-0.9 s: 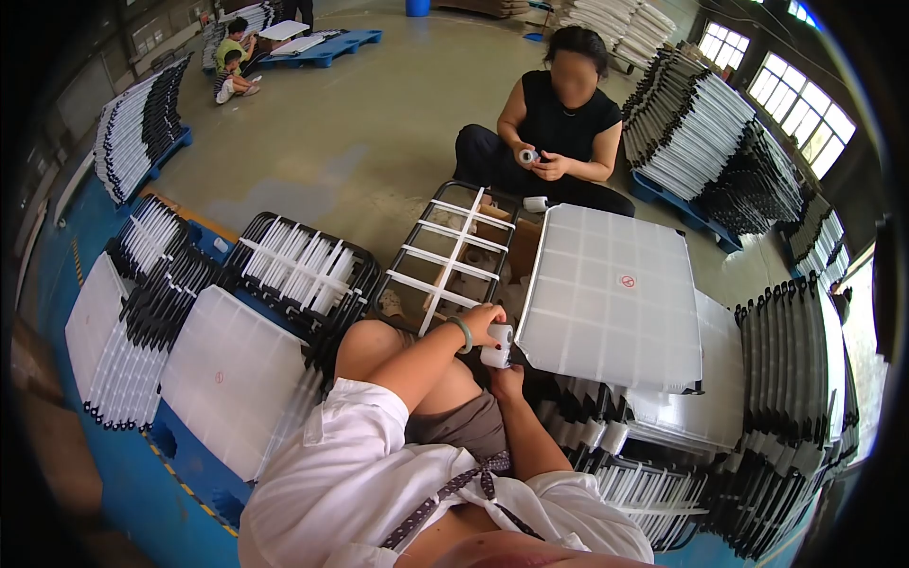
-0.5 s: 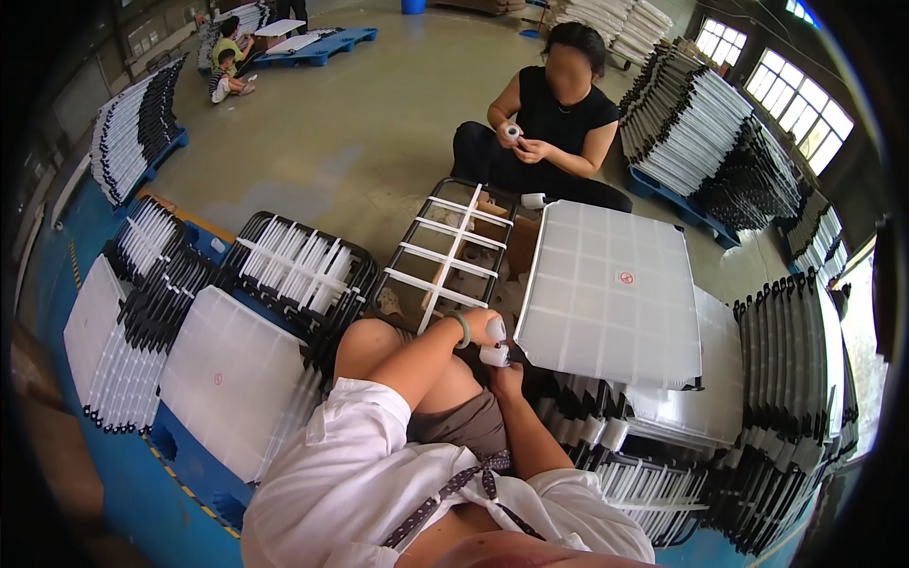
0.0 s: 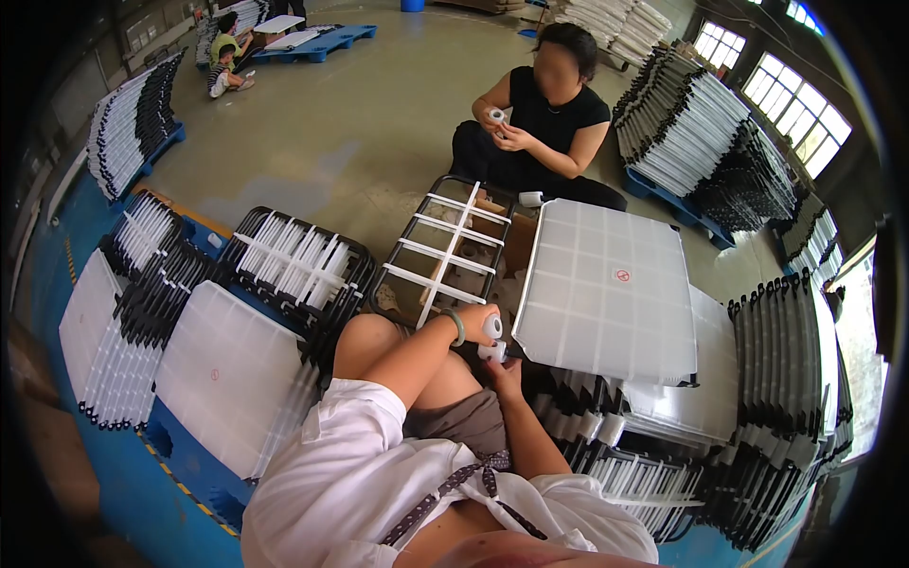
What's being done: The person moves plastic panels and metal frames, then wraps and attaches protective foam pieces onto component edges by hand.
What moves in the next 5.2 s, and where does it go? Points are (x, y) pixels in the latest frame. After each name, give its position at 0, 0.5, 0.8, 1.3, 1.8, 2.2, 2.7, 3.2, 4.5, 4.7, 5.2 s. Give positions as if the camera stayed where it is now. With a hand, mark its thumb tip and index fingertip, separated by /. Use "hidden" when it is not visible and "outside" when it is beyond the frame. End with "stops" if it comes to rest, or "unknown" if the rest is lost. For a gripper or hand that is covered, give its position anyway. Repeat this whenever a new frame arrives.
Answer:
small roll of clear wrapping film: (491, 327) (492, 322) (496, 310) (501, 353) (493, 342) (495, 356) (500, 365) (495, 364) (493, 353) (492, 354) (486, 344)
left hand: (490, 344)/(496, 318) (491, 340)/(496, 311) (501, 329)/(501, 299) (492, 363)/(501, 338) (485, 361)/(499, 341) (485, 370)/(501, 347) (484, 382)/(498, 353) (482, 385)/(493, 360) (481, 372)/(486, 344) (475, 370)/(485, 344) (487, 351)/(488, 338)
right hand: (492, 355)/(501, 342) (495, 344)/(498, 340) (495, 344)/(497, 343) (493, 352)/(491, 357) (497, 350)/(499, 361) (491, 357)/(491, 351) (497, 362)/(496, 354) (490, 365)/(495, 360) (481, 373)/(490, 360) (485, 371)/(491, 358) (486, 358)/(496, 345)

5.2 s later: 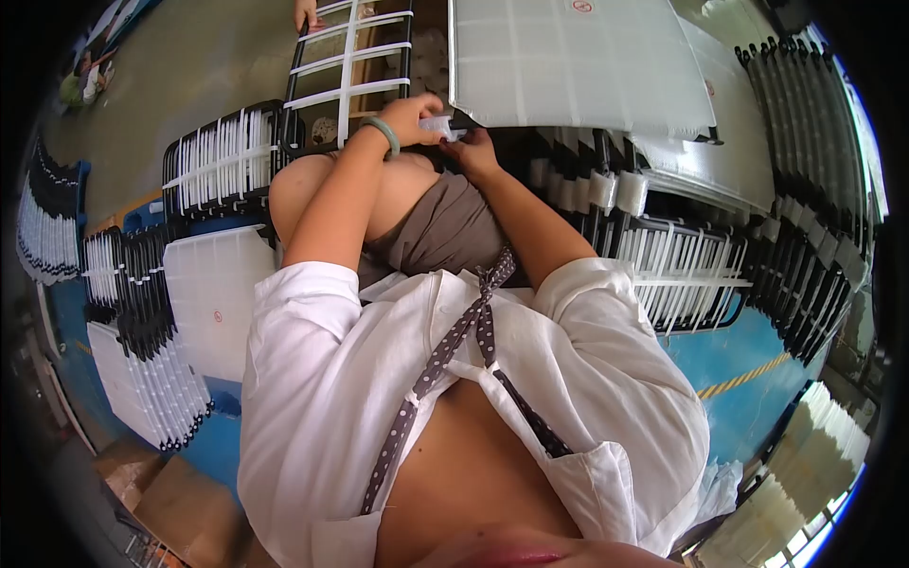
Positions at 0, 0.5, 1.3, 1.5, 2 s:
small roll of clear wrapping film: (433, 125) (429, 108) (421, 124) (431, 153) (356, 293)
left hand: (436, 132)/(433, 117) (425, 117)/(439, 87) (417, 142)/(423, 120) (426, 171)/(437, 148) (359, 319)/(360, 287)
right hand: (445, 140)/(453, 120) (447, 132)/(444, 119) (429, 141)/(430, 124) stops

